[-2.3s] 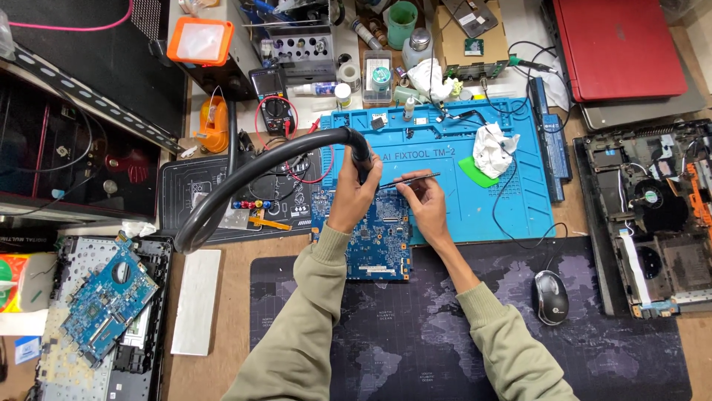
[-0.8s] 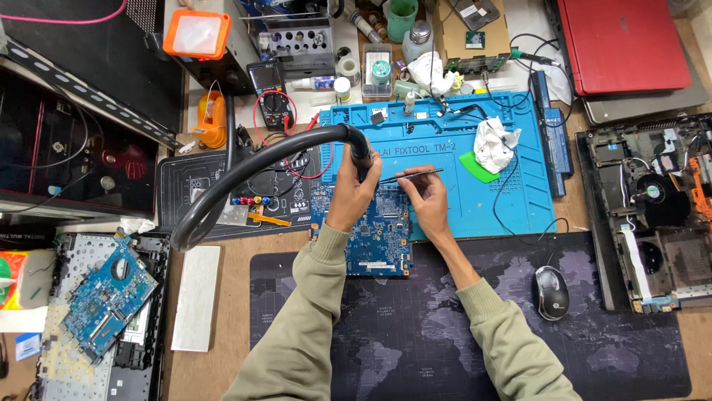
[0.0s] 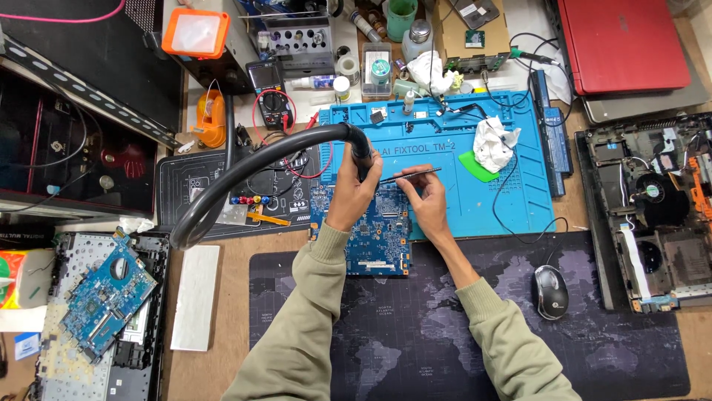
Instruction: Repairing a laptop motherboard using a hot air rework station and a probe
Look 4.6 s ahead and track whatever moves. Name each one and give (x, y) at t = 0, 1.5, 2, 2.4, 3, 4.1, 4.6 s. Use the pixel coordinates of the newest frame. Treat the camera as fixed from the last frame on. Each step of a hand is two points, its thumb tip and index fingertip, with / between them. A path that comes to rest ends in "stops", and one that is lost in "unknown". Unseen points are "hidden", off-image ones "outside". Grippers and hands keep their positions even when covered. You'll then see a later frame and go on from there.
black hot air gun with hose: (359, 147) (352, 146) stops

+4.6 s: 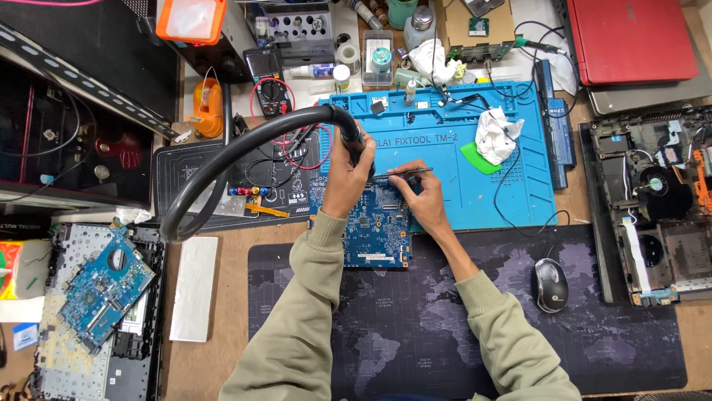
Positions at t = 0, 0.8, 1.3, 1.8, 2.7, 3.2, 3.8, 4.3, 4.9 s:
left hand: (371, 143)/(363, 115) (368, 140)/(365, 131) (370, 142)/(366, 123) (369, 142)/(363, 116) (367, 141)/(358, 114) (370, 142)/(364, 119) (372, 143)/(357, 108) (370, 145)/(359, 114) (367, 140)/(365, 129)

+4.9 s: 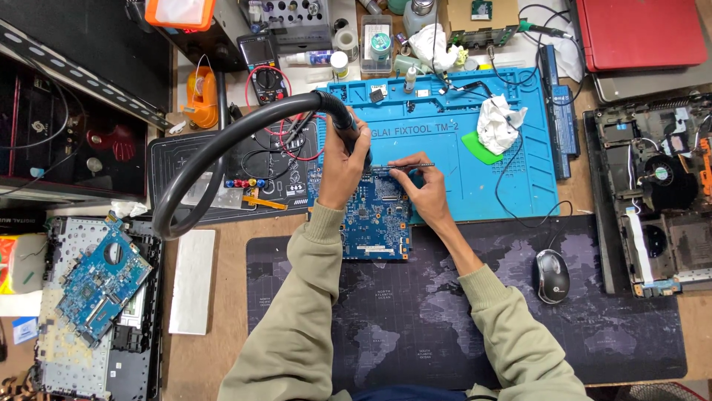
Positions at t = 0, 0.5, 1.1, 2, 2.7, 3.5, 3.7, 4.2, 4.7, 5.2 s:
left hand: (365, 129)/(363, 118) (370, 127)/(366, 107) (368, 129)/(353, 95) (372, 133)/(357, 97) (376, 135)/(365, 103) (375, 134)/(372, 111) (374, 134)/(370, 109) (371, 132)/(366, 108) (370, 131)/(361, 101) (372, 132)/(363, 102)

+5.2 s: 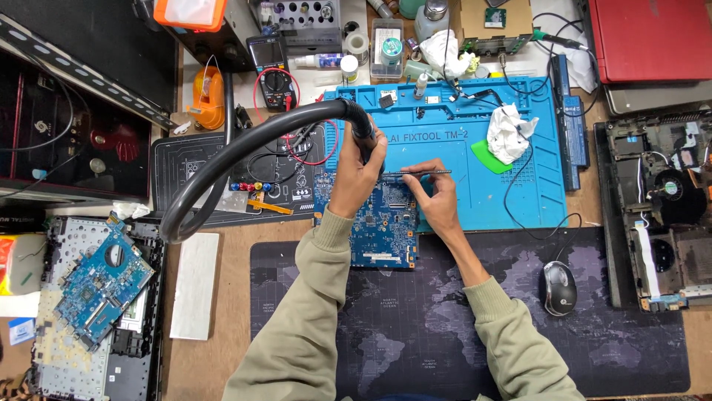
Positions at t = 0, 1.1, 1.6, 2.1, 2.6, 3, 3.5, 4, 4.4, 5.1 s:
black hot air gun with hose: (360, 126) (359, 129) (361, 130) (363, 130) (368, 139) (371, 142) (370, 142) (368, 138) (364, 134) (362, 132)
left hand: (384, 141)/(376, 110) (379, 142)/(369, 107) (380, 144)/(370, 109) (383, 143)/(368, 105) (386, 150)/(380, 120) (387, 153)/(384, 128) (387, 152)/(386, 131) (387, 149)/(386, 128) stops

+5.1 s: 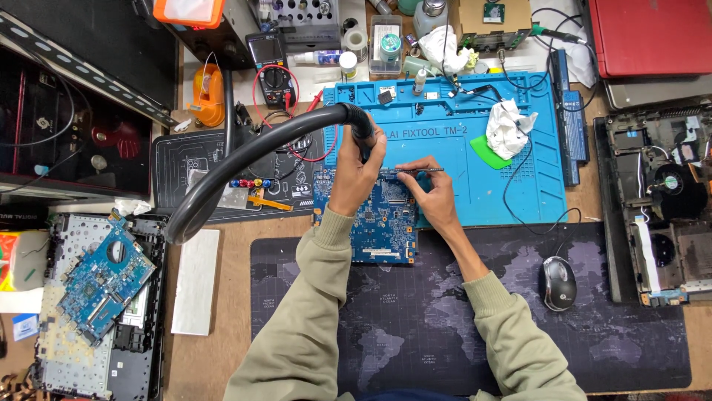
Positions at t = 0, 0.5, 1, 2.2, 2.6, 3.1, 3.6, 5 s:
left hand: (382, 137)/(380, 121) (382, 137)/(381, 119) (382, 137)/(378, 111) (382, 136)/(377, 109) (381, 136)/(374, 107) (381, 136)/(371, 105) (381, 136)/(374, 108) (383, 139)/(376, 108)

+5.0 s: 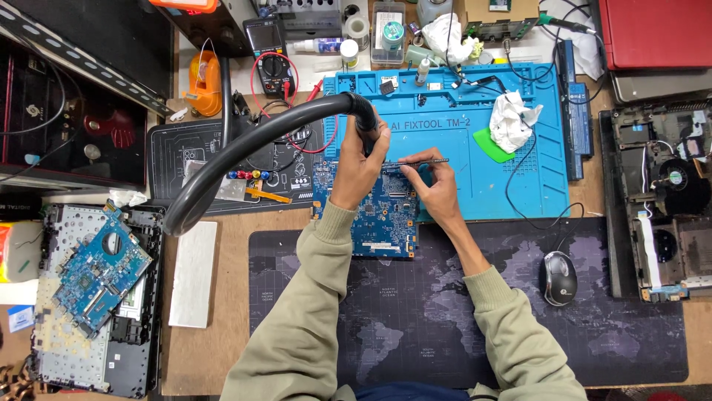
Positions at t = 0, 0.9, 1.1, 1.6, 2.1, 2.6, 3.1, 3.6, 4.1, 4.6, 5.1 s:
black hot air gun with hose: (365, 117) (340, 129) (342, 131) (345, 128) (352, 127) (362, 121) (358, 119) (357, 118) (359, 120) (335, 123) (338, 122)
thin metal tweezers: (416, 163) (437, 114) (446, 94) (454, 89) (455, 92) (424, 156) (413, 164) (411, 164) (413, 163) (438, 138) (457, 92)
left hand: (385, 130)/(378, 97) (364, 135)/(357, 122) (367, 137)/(361, 125) (370, 136)/(366, 125) (377, 134)/(373, 126) (385, 133)/(383, 121) (380, 131)/(380, 119) (381, 131)/(380, 119) (381, 132)/(381, 117) (360, 126)/(353, 116) (361, 127)/(353, 116)
right hand: (402, 166)/(406, 162) (425, 116)/(430, 111) (435, 98)/(441, 91) (437, 94)/(443, 86) (440, 97)/(447, 89) (410, 159)/(414, 151) (398, 169)/(403, 161) (398, 169)/(402, 162) (399, 168)/(403, 163) (424, 141)/(428, 135) (442, 95)/(449, 88)

